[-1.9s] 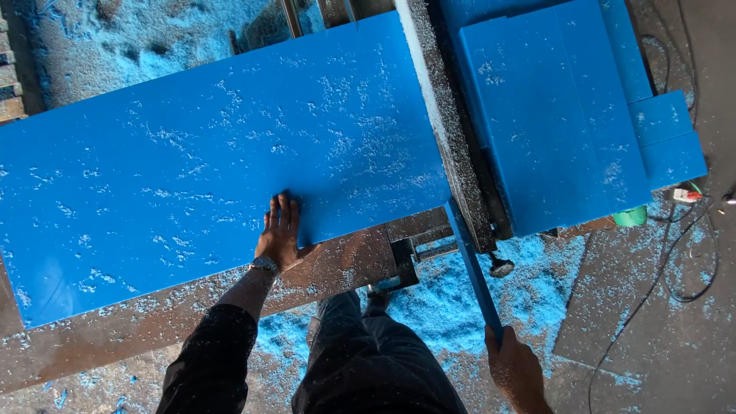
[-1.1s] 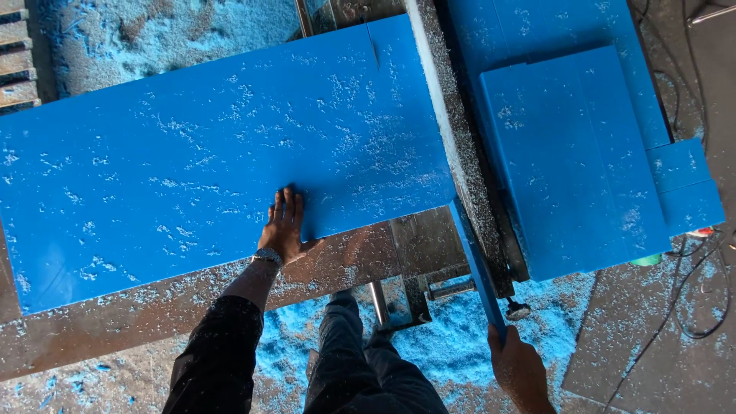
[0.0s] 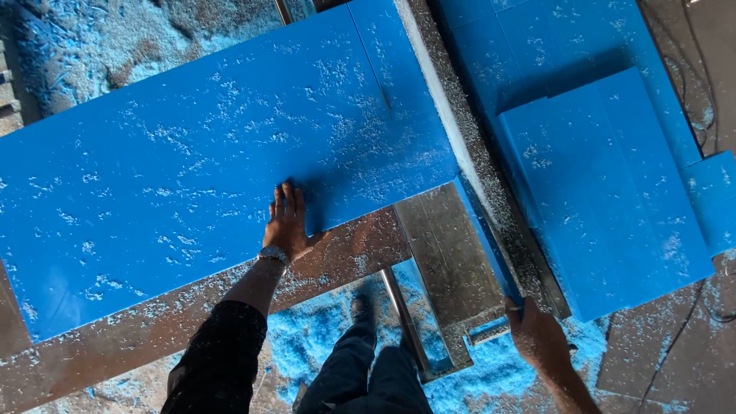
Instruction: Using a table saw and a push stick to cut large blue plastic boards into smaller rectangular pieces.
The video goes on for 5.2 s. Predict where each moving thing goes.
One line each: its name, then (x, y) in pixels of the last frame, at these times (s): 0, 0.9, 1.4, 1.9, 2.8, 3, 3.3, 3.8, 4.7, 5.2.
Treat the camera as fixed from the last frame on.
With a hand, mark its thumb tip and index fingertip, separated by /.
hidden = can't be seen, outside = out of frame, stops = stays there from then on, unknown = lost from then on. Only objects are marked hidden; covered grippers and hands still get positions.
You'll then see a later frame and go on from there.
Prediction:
large blue plastic board: (224, 161) (220, 133) (220, 140) (202, 135) (199, 128) (202, 122) (190, 126) (196, 141) (192, 209) (196, 250)
narrow blue push stick: (490, 244) (480, 235) (483, 228) (482, 197) (330, 191) stops
rectangular blue plastic strip: hidden hidden (380, 60) (373, 22) (370, 35) (372, 32) (340, 37) (289, 123) (440, 324) (461, 399)
rusty metal sliding saw table: (184, 313) (183, 280) (193, 271) (184, 259) (311, 215) (314, 210) (218, 239) (123, 265) (160, 361) (156, 413)
left hand: (326, 230)/(296, 189) (316, 212)/(288, 172) (313, 206)/(288, 169) (313, 203)/(285, 165) (314, 191)/(286, 133) (314, 185)/(287, 129) (312, 188)/(288, 133) (314, 198)/(292, 147) (338, 249)/(305, 202) (342, 288)/(307, 242)
right hand: (509, 309)/(522, 318) (496, 276)/(508, 293) (497, 259)/(513, 273) (485, 218)/(499, 236) (371, 84)/(394, 43) (366, 78)/(396, 39) (338, 71)/(367, 43) (299, 161)/(322, 133) (432, 337)/(448, 295) (459, 409)/(481, 365)

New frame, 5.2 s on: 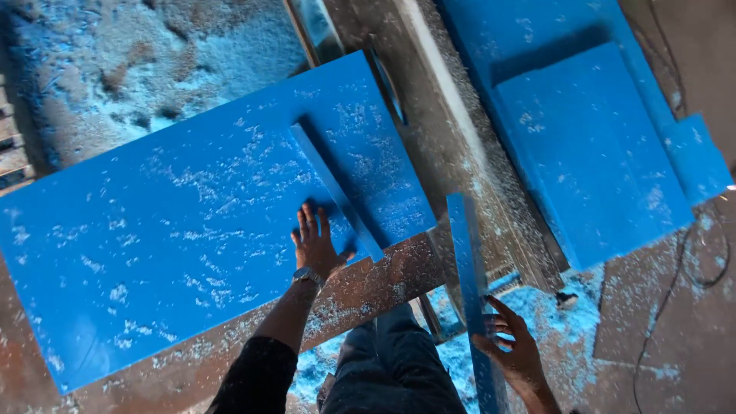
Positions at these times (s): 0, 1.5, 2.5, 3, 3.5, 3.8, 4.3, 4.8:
large blue plastic board: (219, 219) (265, 236) (265, 236) (265, 236) (251, 232) (237, 250) (260, 254) (264, 243)
rectangular blue plastic strip: (476, 316) (667, 85) (669, 54) stops
rusty metal sliding saw table: (195, 368) outside stops
left hand: (355, 252)/(319, 211) (539, 188)/(516, 159) (537, 195)/(515, 166) (222, 282)/(202, 279) (116, 283)/(67, 288) (94, 284)/(41, 275) (117, 309)/(62, 310) (387, 216)/(363, 187)
right hand: (474, 338)/(491, 302) (614, 118)/(631, 89) (607, 146)/(605, 145) (447, 264)/(465, 249) (393, 286)/(397, 296) (374, 294)/(360, 327) (391, 295)/(378, 336) (427, 152)/(435, 144)

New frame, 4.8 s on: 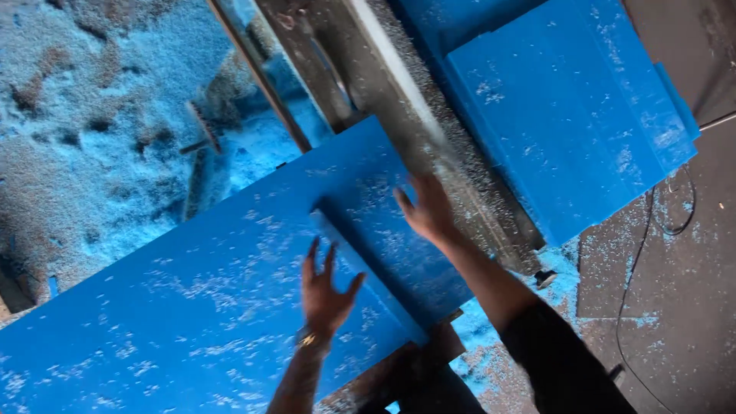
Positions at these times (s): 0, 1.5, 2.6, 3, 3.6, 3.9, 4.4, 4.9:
large blue plastic board: (230, 305) (230, 305) (230, 305) (320, 281) (263, 304) (262, 299) (261, 296) (275, 286)
left hand: (365, 272)/(336, 242) (318, 410)/(343, 347) (207, 356)/(183, 341) (139, 341)/(105, 350) (77, 369)/(72, 375) (80, 365)/(84, 368) (72, 358)/(78, 361) (87, 355)/(82, 355)
right hand: (398, 190)/(405, 178) (320, 303)/(327, 298) (359, 384)/(377, 397) (374, 350)/(365, 384) (358, 349)/(363, 384) (356, 345)/(361, 385) (353, 342)/(351, 386) (376, 345)/(386, 351)

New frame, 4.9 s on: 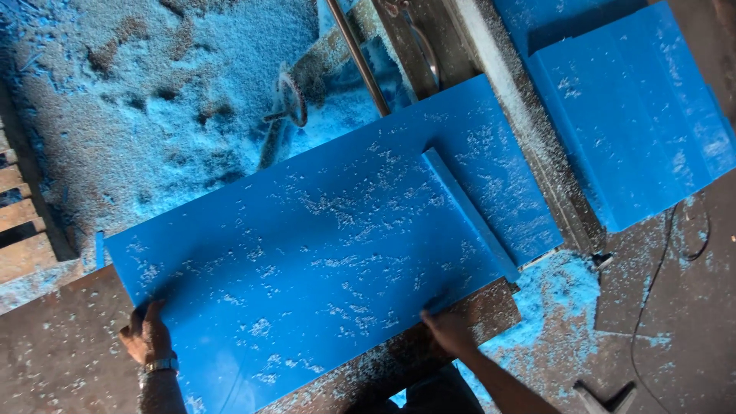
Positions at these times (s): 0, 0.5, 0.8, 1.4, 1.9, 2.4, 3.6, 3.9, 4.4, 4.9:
large blue plastic board: (339, 251) (365, 237) (343, 240) (377, 240) (364, 236) (350, 231) (356, 214) (355, 202) (348, 168) (331, 148)
narrow blue push stick: (470, 215) (483, 205) (522, 254) (622, 309) (611, 308) (586, 298) (599, 283) (600, 268) (586, 236) (568, 208)
rusty metal sliding saw table: (69, 351) (69, 351) outside outside outside (327, 412) (329, 389) (335, 372) (324, 332) (308, 312)
left hand: (158, 301)/(149, 302) (412, 298)/(389, 261) (430, 306)/(417, 257) (439, 296)/(410, 259) (434, 295)/(407, 256) (430, 291)/(402, 250) (418, 277)/(396, 236) (416, 267)/(391, 223) (404, 241)/(378, 197) (392, 221)/(364, 176)
right hand: (427, 317)/(434, 325) (497, 260)/(511, 249) (528, 299)/(526, 307) (616, 357)/(628, 363) (609, 356)/(623, 364) (588, 347)/(604, 351) (600, 331)/(610, 338) (599, 316)/(612, 324) (588, 286)/(601, 293) (576, 261)/(587, 265)

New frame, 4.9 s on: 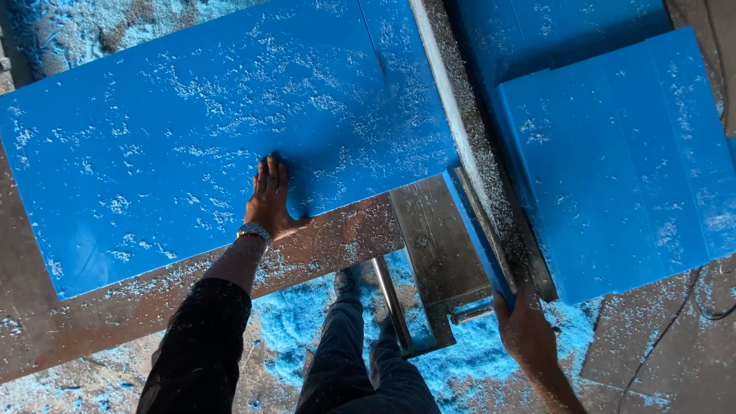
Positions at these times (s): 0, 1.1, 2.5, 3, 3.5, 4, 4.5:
large blue plastic board: (230, 129) (221, 86) (192, 86) (191, 58) (204, 74) (215, 96) (211, 106)
narrow blue push stick: (480, 238) (468, 193) (320, 102) (292, 72) stops
rectangular blue plastic strip: hidden (392, 41) outside outside outside (529, 52) (512, 66)
rusty metal sliding saw table: (161, 297) (150, 268) (300, 219) (315, 206) stops
left hand: (310, 219)/(281, 166) (306, 190)/(275, 137) (311, 150)/(280, 100) (311, 146)/(285, 82) (297, 148)/(277, 82) (288, 155)/(243, 127) (286, 152)/(240, 129)
right hand: (496, 302)/(512, 309) (490, 260)/(506, 271) (347, 159)/(365, 150) (376, 28)/outside outside (502, 88)/(537, 41) (496, 119)/(532, 68)

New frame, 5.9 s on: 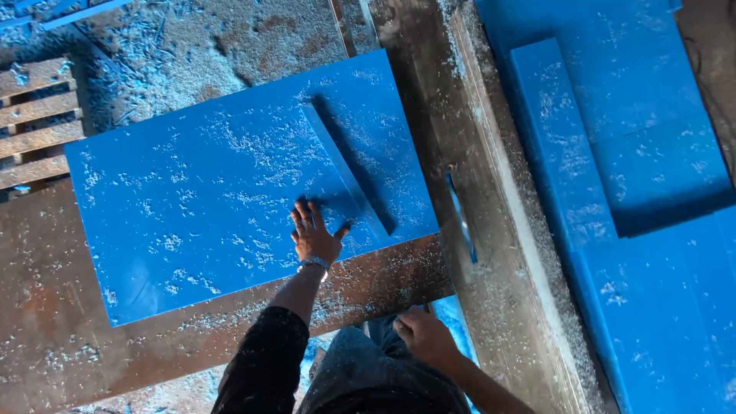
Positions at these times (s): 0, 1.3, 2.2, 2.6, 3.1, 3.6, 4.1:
large blue plastic board: (253, 186) (269, 344) (284, 321) (311, 320) (292, 323) stops
rusty metal sliding saw table: (195, 339) outside stops
left hand: (348, 227)/(309, 203) (357, 357)/(356, 342) (133, 311)/(120, 315) (151, 315)/(145, 312) (267, 341)/(228, 324) (317, 379)/(294, 351) (176, 379)/(169, 375)
right hand: (397, 327)/(402, 328) outside/(313, 386) (395, 387)/outside (423, 391)/outside (453, 277)/(463, 271) (502, 317)/(512, 293) outside

